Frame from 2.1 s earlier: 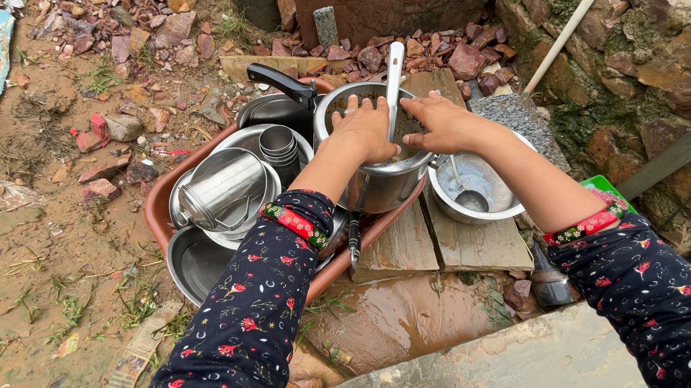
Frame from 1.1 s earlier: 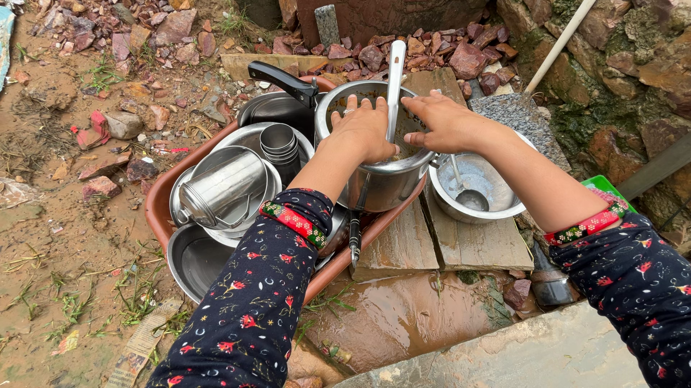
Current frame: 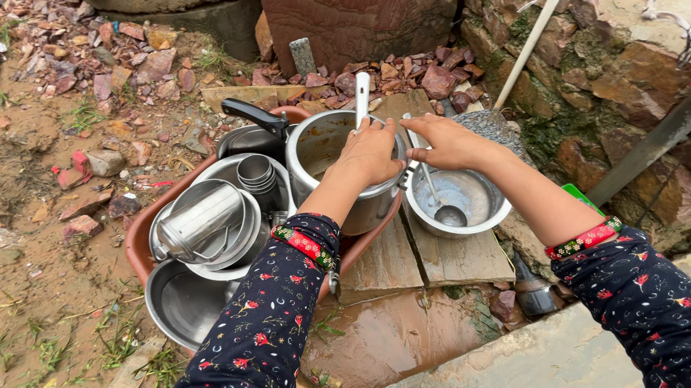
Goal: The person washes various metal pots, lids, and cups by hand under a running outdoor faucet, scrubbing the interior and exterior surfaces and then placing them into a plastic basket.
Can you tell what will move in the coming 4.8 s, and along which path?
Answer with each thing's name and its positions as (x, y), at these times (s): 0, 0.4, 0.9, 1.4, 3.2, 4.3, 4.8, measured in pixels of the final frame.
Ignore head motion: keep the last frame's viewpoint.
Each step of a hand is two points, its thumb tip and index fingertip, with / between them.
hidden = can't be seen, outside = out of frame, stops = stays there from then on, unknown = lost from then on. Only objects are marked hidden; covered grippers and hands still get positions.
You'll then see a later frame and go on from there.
left hand: (400, 167)/(389, 120) (444, 165)/(433, 120) (456, 147)/(448, 119) (468, 114)/(461, 86) outside outside outside
right hand: (408, 156)/(404, 120) (447, 153)/(438, 122) (456, 140)/(451, 119) (470, 108)/(466, 83) unknown

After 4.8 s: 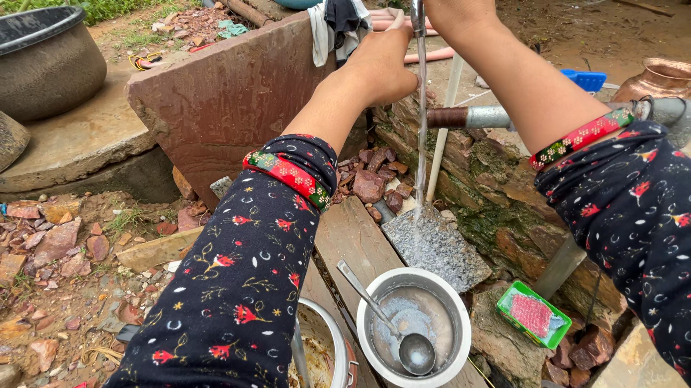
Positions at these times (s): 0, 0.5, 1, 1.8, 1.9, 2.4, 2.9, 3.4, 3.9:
shiny steel ladle: (383, 315) (383, 315) (383, 315) (385, 302) (389, 279) (392, 258) (409, 211) (402, 209) (406, 204)
left hand: (404, 76)/(406, 37) (423, 135)/(421, 109) (424, 204)/(426, 205) (371, 273)/(371, 272) (375, 260)/(374, 259) (376, 227)/(374, 226) (420, 248)/(411, 246) (412, 231)/(412, 235) (418, 227)/(424, 229)

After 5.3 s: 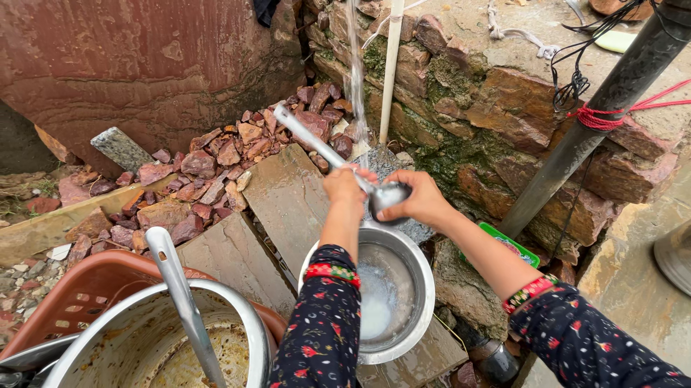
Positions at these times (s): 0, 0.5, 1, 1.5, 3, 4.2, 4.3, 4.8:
wide-rimmed steel pot: (373, 292) (373, 292) (373, 292) (373, 292) (373, 292) (364, 198) (365, 192) (354, 207)
shiny steel ladle: (340, 163) (321, 169) (320, 163) (328, 158) (376, 218) (418, 240) stops
left hand: (349, 169)/(354, 165) (357, 174)/(357, 176) (357, 182)/(356, 181) (352, 169)/(353, 176) (358, 194)/(362, 192) (358, 180)/(360, 172) (360, 175)/(363, 165) (323, 191)/(307, 184)
right hand: (380, 218)/(382, 192) (376, 206)/(366, 199) (377, 212)/(372, 202) (369, 172)/(368, 166) (373, 208)/(366, 203) (407, 217)/(411, 215) (405, 213)/(408, 211) (394, 234)/(405, 229)

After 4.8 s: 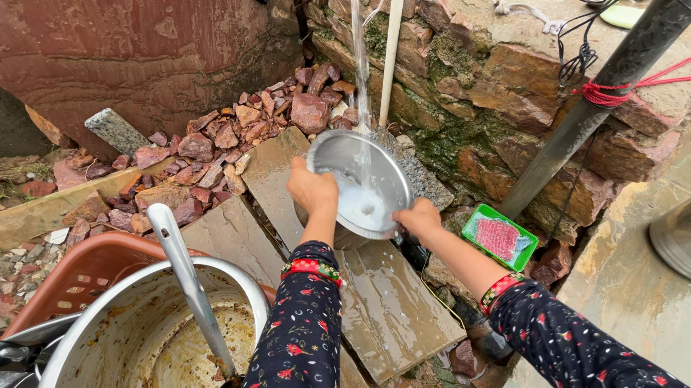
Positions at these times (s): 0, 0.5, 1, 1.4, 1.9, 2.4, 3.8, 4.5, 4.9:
wide-rimmed steel pot: (355, 190) (357, 206) (357, 197) (361, 207) (365, 201) (358, 194) (374, 221) (379, 227) (373, 217)
left hand: (323, 175)/(307, 168) (361, 168)/(355, 156) (366, 158)/(358, 150) (364, 170)/(360, 153) (333, 160)/(326, 157) (353, 176)/(339, 151) (337, 195)/(345, 166) (335, 202)/(342, 183) (322, 181)/(318, 180)
right hand: (396, 219)/(406, 214) (367, 255)/(362, 252) (334, 198)/(315, 204) (380, 239)/(371, 214) (381, 262)/(374, 252) (368, 168)/(346, 169) (363, 255)/(353, 247) (348, 266)/(342, 274) (362, 251)/(381, 242)

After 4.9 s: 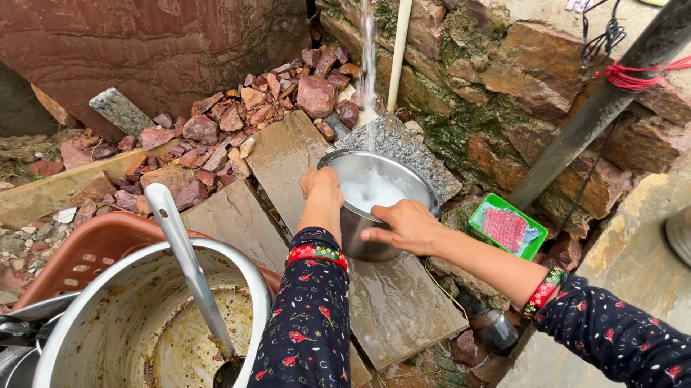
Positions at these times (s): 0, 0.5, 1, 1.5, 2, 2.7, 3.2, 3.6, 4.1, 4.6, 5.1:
wide-rimmed steel pot: (376, 200) (376, 166) (382, 150) (356, 195) (353, 193) (360, 213) (325, 202) (291, 173) (294, 177) (259, 175) (259, 175)
pressure cooker with black handle: (157, 321) (157, 321) (157, 321) (157, 321) (157, 321) (157, 321) (157, 321) (157, 321) (157, 321) (157, 321) (222, 326)
left hand: (326, 165)/(322, 164) (397, 157)/(381, 126) (346, 126)/(319, 144) (361, 148)/(359, 135) (349, 154)/(345, 140) (313, 167)/(308, 165) (327, 151)/(328, 132) (290, 165)/(278, 149) (288, 183)/(292, 180) (246, 214)/(258, 204) (154, 261)/(140, 242)
right hand: (364, 235)/(384, 226) (415, 136)/(407, 152) (431, 123)/(416, 134) (384, 115)/(347, 130) (348, 241)/(342, 242) (375, 207)/(401, 210) (358, 157)/(356, 179) (292, 197)/(293, 186) (328, 219)/(318, 201) (266, 206)/(282, 218) (276, 251)/(272, 249)

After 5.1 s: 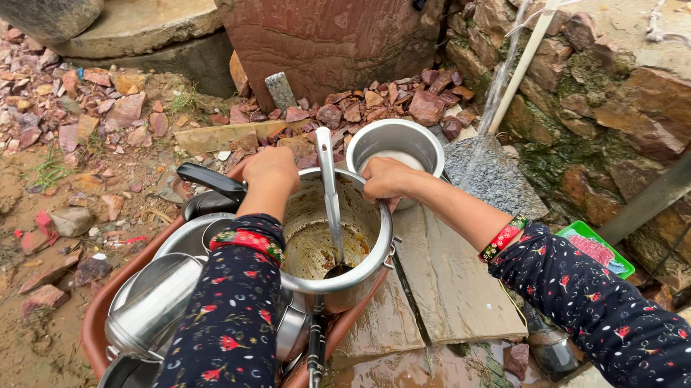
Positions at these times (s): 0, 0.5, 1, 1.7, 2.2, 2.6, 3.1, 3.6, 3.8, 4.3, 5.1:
pressure cooker with black handle: (328, 233) (424, 196) (470, 221) (451, 205) stops
steel ladle with dark bowl: (333, 210) (333, 210) (333, 210) (441, 173) (454, 151) (453, 124) (434, 125) (425, 130) (426, 117) (453, 127) (420, 114)
left hand: (289, 183)/(282, 169) (384, 129)/(377, 129) (428, 185)/(427, 177) (432, 172)/(418, 163) (442, 130)/(434, 132) (434, 99)/(428, 107) (433, 134)/(437, 142) (427, 147)/(434, 147) (446, 145)/(447, 144) (470, 159)/(474, 160) (443, 135)/(444, 138)
right hand: (373, 200)/(369, 198) (471, 158)/(465, 158) (506, 190)/(496, 191) (472, 175)/(474, 169) (452, 159)/(448, 162) (455, 173)/(458, 171) (459, 155)/(458, 144) (471, 141)/(471, 148) (473, 129)/(476, 134) (482, 142)/(491, 144) (459, 148)/(457, 137)

